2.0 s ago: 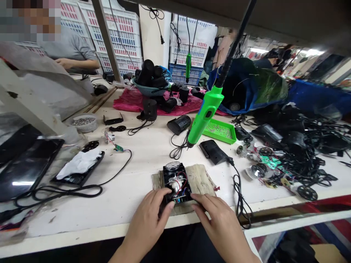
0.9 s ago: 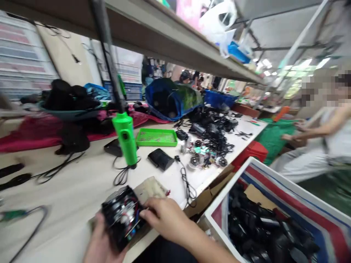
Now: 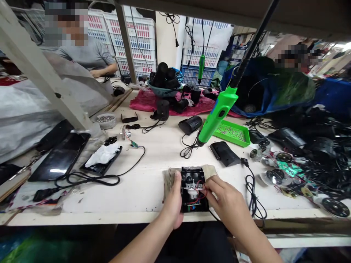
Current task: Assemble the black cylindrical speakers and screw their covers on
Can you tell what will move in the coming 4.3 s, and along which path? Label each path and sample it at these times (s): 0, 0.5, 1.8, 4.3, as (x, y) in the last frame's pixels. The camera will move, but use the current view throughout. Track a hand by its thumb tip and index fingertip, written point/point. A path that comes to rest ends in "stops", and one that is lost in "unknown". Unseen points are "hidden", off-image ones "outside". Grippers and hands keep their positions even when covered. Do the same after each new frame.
black speaker body with cord: (194, 189) (194, 190) (192, 190) (192, 175)
right hand: (205, 187)/(205, 192) (203, 194)/(198, 190) (208, 192)/(200, 186) (218, 194)/(210, 190)

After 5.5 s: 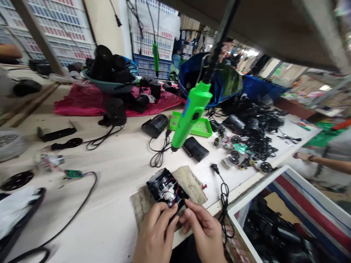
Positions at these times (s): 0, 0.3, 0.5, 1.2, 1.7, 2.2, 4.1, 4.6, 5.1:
black speaker body with cord: (167, 191) (168, 191) (168, 189) (170, 190) (170, 190) (171, 191) (174, 210) (164, 218) (172, 213)
black curved speaker cover: (196, 149) (196, 149) (196, 149) (196, 149) (196, 149) (196, 149) (194, 147) (185, 163) (185, 163)
white wiping cloth: (14, 208) (14, 208) (14, 208) (14, 208) (14, 208) (14, 208) (14, 208) outside (11, 221)
left hand: (175, 218)/(178, 209) (175, 218)/(179, 208) (174, 217)/(179, 209) (168, 218)/(178, 212) (170, 223)/(179, 210) (161, 212)/(163, 211) (150, 201)/(177, 191) (139, 200)/(160, 182) (152, 193)/(167, 180)
right hand: (187, 211)/(183, 202) (189, 211)/(183, 200) (187, 202)/(182, 202) (188, 207)/(183, 209) (197, 201)/(188, 199) (190, 194)/(179, 189) (198, 157)/(203, 142) outside outside/(10, 200)

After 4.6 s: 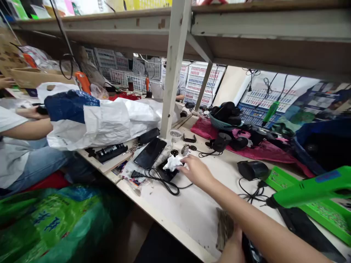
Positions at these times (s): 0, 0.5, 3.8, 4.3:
black speaker body with cord: (252, 252) (259, 260) (258, 245) (252, 242)
black curved speaker cover: (304, 228) (304, 228) outside (272, 249)
left hand: (237, 214)/(254, 218) (245, 219)/(258, 225) (238, 222)/(264, 228) (240, 223)/(267, 231)
right hand: (179, 166)/(181, 163) (177, 161)/(180, 158) outside outside/(292, 256)

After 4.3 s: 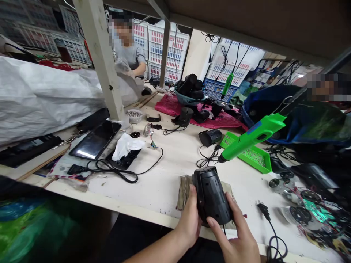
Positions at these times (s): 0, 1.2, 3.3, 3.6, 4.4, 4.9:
black speaker body with cord: (202, 196) (204, 194) (218, 207) (213, 212) (202, 194) (201, 200)
black curved speaker cover: (214, 196) (217, 195) (220, 209) (218, 215) (202, 194) (200, 200)
green electric screwdriver: (252, 137) (252, 137) (252, 137) (252, 137) (252, 137) (300, 168)
left hand: (193, 185)/(213, 184) (203, 193)/(207, 181) unknown
right hand: (213, 217)/(227, 195) (215, 219)/(227, 196) (235, 240)/(227, 202) (222, 230)/(219, 204) (267, 171)/(252, 155) (283, 170)/(275, 157)

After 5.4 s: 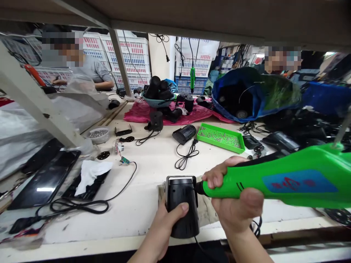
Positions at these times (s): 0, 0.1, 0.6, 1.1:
green electric screwdriver: (280, 180) (270, 183) (247, 219) (236, 209)
left hand: (187, 201)/(182, 188) (187, 202)/(182, 189) (194, 207)/(187, 190) (193, 206)/(187, 190)
right hand: (265, 192)/(233, 164) (253, 193)/(229, 169) (268, 236)/(224, 178) (263, 229)/(224, 168)

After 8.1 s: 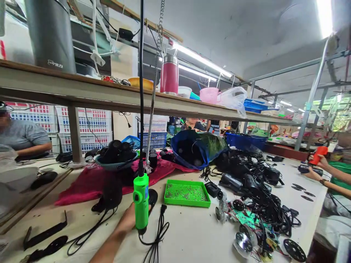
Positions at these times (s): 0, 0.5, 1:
black cylindrical speaker with cord: hidden (93, 215) outside

